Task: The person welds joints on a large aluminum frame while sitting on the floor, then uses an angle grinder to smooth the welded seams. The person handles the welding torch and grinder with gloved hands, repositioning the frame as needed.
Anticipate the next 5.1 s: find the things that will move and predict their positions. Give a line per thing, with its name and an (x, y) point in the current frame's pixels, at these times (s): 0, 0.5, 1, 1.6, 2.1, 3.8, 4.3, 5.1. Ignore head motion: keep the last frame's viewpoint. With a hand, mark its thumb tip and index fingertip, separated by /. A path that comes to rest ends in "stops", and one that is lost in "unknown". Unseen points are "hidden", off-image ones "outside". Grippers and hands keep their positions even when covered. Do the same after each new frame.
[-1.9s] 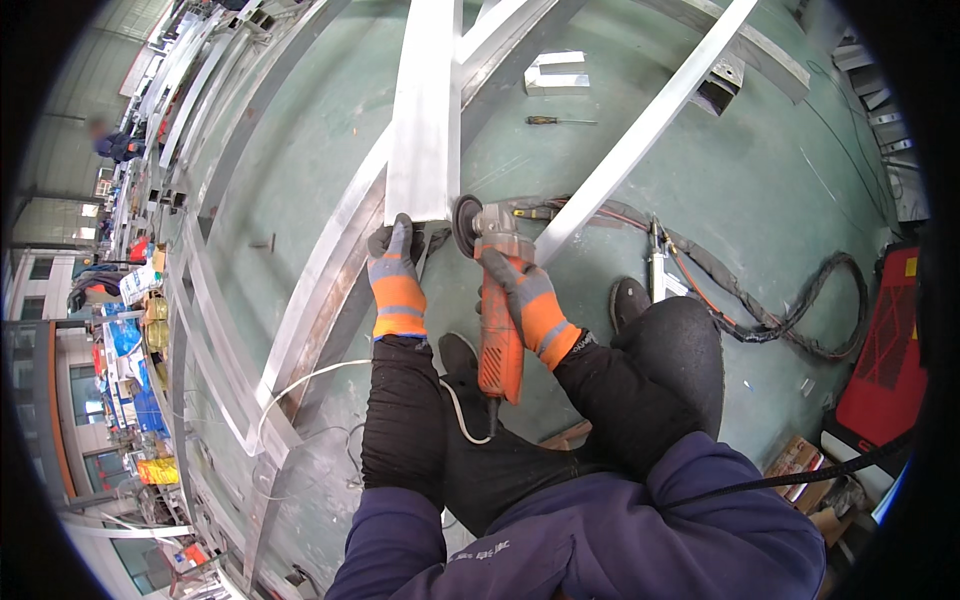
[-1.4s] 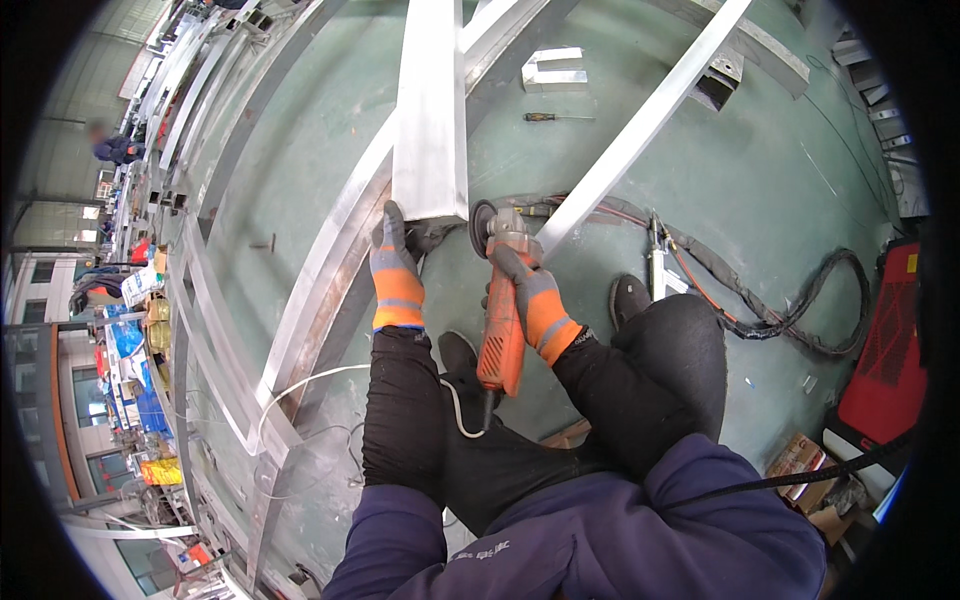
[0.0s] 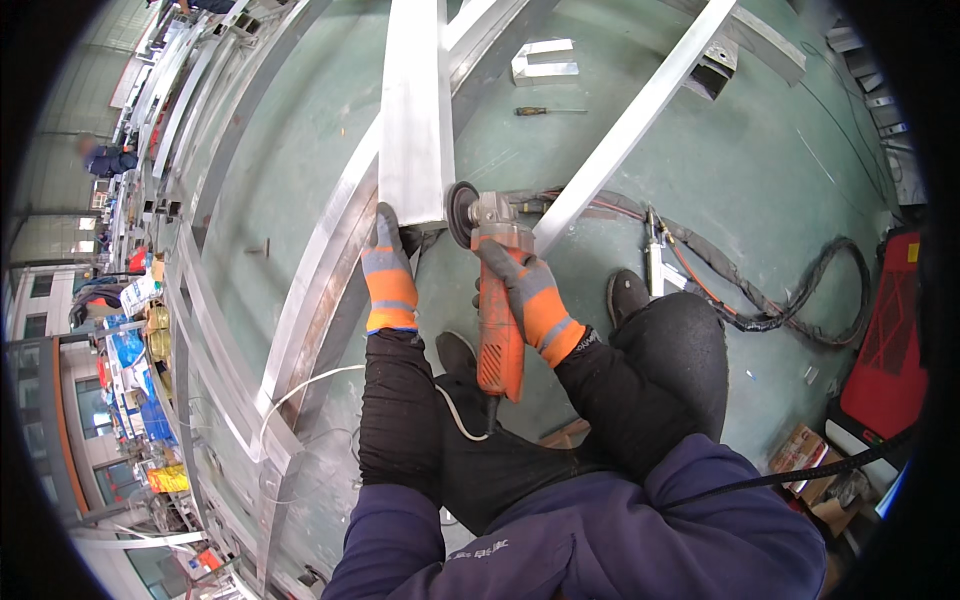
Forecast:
orange angle grinder: (499, 294) (511, 303) (514, 301) (522, 315) (562, 277) (539, 216) (527, 213) (517, 211)
long rectangular aluminum tube: (415, 87) (417, 83) (420, 83) (421, 86) (425, 83) (372, 77) stops
left hand: (399, 226)/(386, 216) (388, 215)/(392, 213) (393, 202)/(412, 203) (404, 205)/(418, 214) (413, 204)/(439, 205) (509, 201)/(542, 184) (486, 196)/(520, 181) (469, 200)/(505, 177)
right hand: (488, 245)/(489, 264) (498, 257)/(503, 271) (497, 259)/(498, 270) (504, 267)/(509, 282) (573, 220)/(557, 224) (484, 194)/(529, 156) (479, 188)/(512, 149) (467, 192)/(505, 145)

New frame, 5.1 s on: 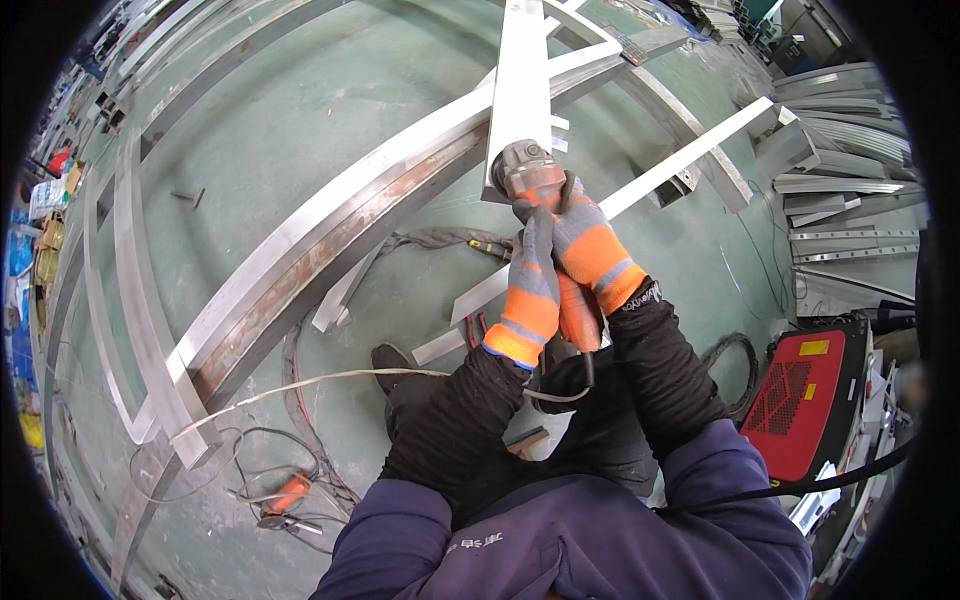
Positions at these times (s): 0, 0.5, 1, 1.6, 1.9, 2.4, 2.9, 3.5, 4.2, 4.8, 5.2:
orange angle grinder: (555, 240) (553, 238) (550, 236) (547, 236) (567, 242) (571, 250) (564, 244) (585, 193) (614, 182) (594, 185) (586, 186)
long rectangular aluminum tube: (522, 81) (522, 81) (522, 81) (522, 81) (522, 81) (522, 81) (522, 81) (526, 62) (513, 45) (498, 51) (498, 51)
left hand: (529, 216)/(550, 210) (529, 210)/(552, 206) (528, 208)/(553, 205) (530, 207)/(553, 201) (552, 209)/(574, 217) (555, 223)/(579, 224) (550, 218)/(563, 219) (450, 159)/(459, 174) (515, 160)/(518, 166) (532, 188)/(543, 187) (596, 218)/(582, 175)
right hand: (525, 209)/(555, 186) (521, 203)/(559, 184) (518, 204)/(554, 187) (519, 204)/(547, 184) (542, 201)/(572, 198) (544, 213)/(579, 209) (537, 210)/(558, 193) (583, 188)/(588, 157) (619, 172)/(624, 150) (592, 182)/(585, 155) (574, 155)/(573, 143)

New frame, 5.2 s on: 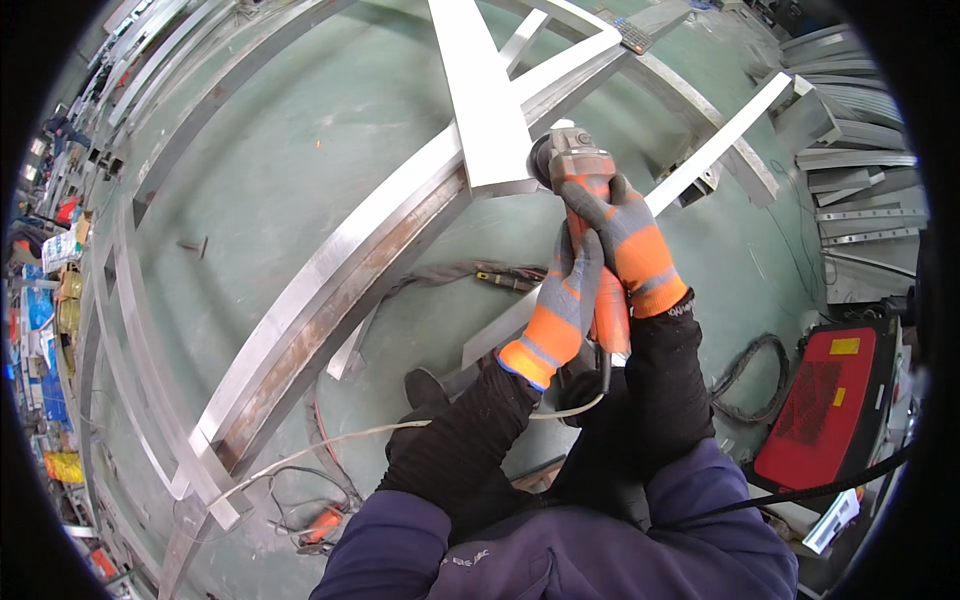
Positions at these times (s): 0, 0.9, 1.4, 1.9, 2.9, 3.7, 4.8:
orange angle grinder: (591, 237) (594, 238) (587, 236) (584, 236) (574, 237) stops
left hand: (603, 275)/(586, 221) (581, 248)/(592, 232) (598, 261)/(598, 232) (590, 261)/(591, 232) (583, 259)/(583, 233) (566, 253)/(572, 228) (579, 258)/(571, 228)
right hand: (574, 202)/(574, 183) (562, 196)/(594, 188) (554, 194)/(594, 185) (546, 193)/(587, 184) (532, 195)/(569, 185) (523, 197)/(555, 185) (534, 203)/(555, 180)

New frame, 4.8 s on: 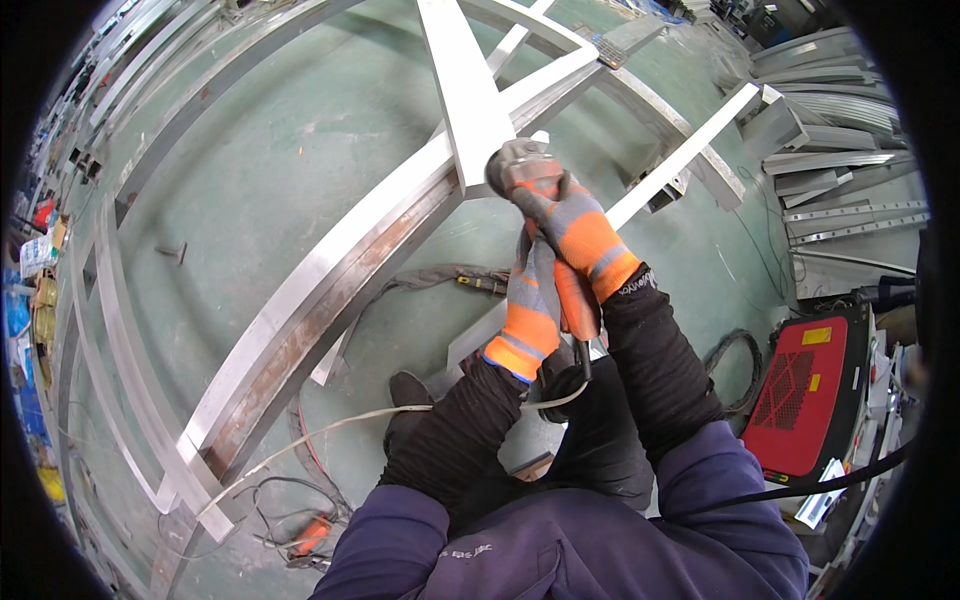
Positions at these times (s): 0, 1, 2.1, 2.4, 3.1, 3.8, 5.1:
orange angle grinder: (554, 234) (594, 247) (575, 243) (590, 248) (579, 246) (568, 258) (559, 247)
left hand: (565, 253)/(556, 227) (591, 265)/(589, 239) (584, 251)/(585, 225) (586, 245)/(586, 231) (579, 255)/(569, 225) (487, 203)/(489, 211) (467, 207)/(466, 165)
right hand: (524, 203)/(541, 183) (570, 204)/(588, 201) (549, 203)/(568, 199) (569, 201)/(585, 199) (547, 202)/(567, 199) (577, 239)/(578, 214) (577, 217)/(558, 216)

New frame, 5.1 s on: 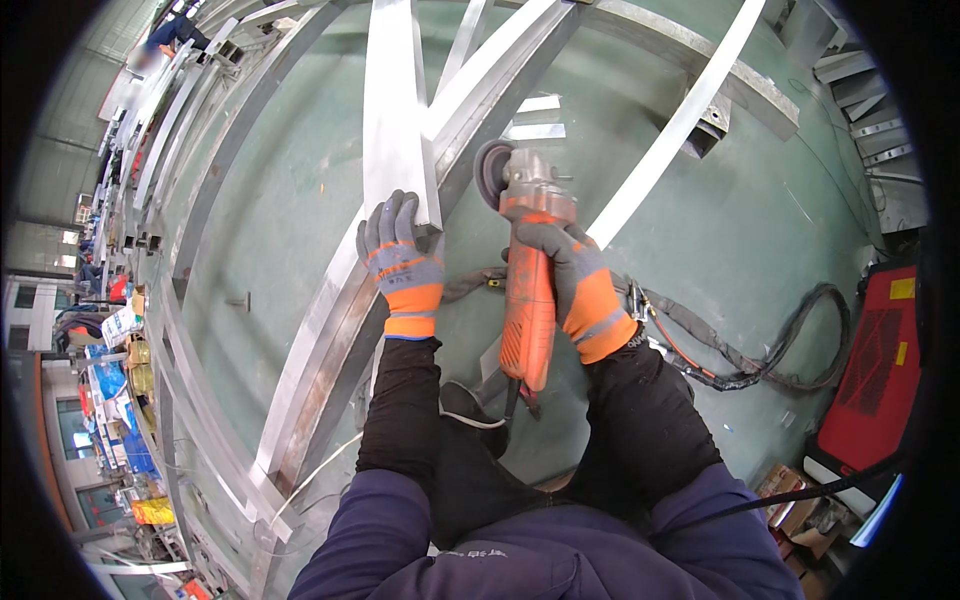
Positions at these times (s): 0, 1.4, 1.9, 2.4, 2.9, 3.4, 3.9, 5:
orange angle grinder: (528, 267) (479, 297) (485, 297) (483, 297) (481, 296) (481, 296) (481, 295) (483, 303)
left hand: (437, 234)/(412, 197) (369, 235)/(364, 215) (376, 216)/(375, 223) (374, 216)/(377, 220) (371, 218)/(373, 219) (370, 221)/(372, 220) (371, 222)/(370, 221) (374, 178)/(364, 181)
right hand: (537, 229)/(527, 224) (476, 235)/(468, 264) (477, 236)/(471, 264) (474, 236)/(471, 269) (474, 235)/(470, 264) (473, 234)/(472, 262) (472, 231)/(470, 259) (477, 246)/(468, 266)

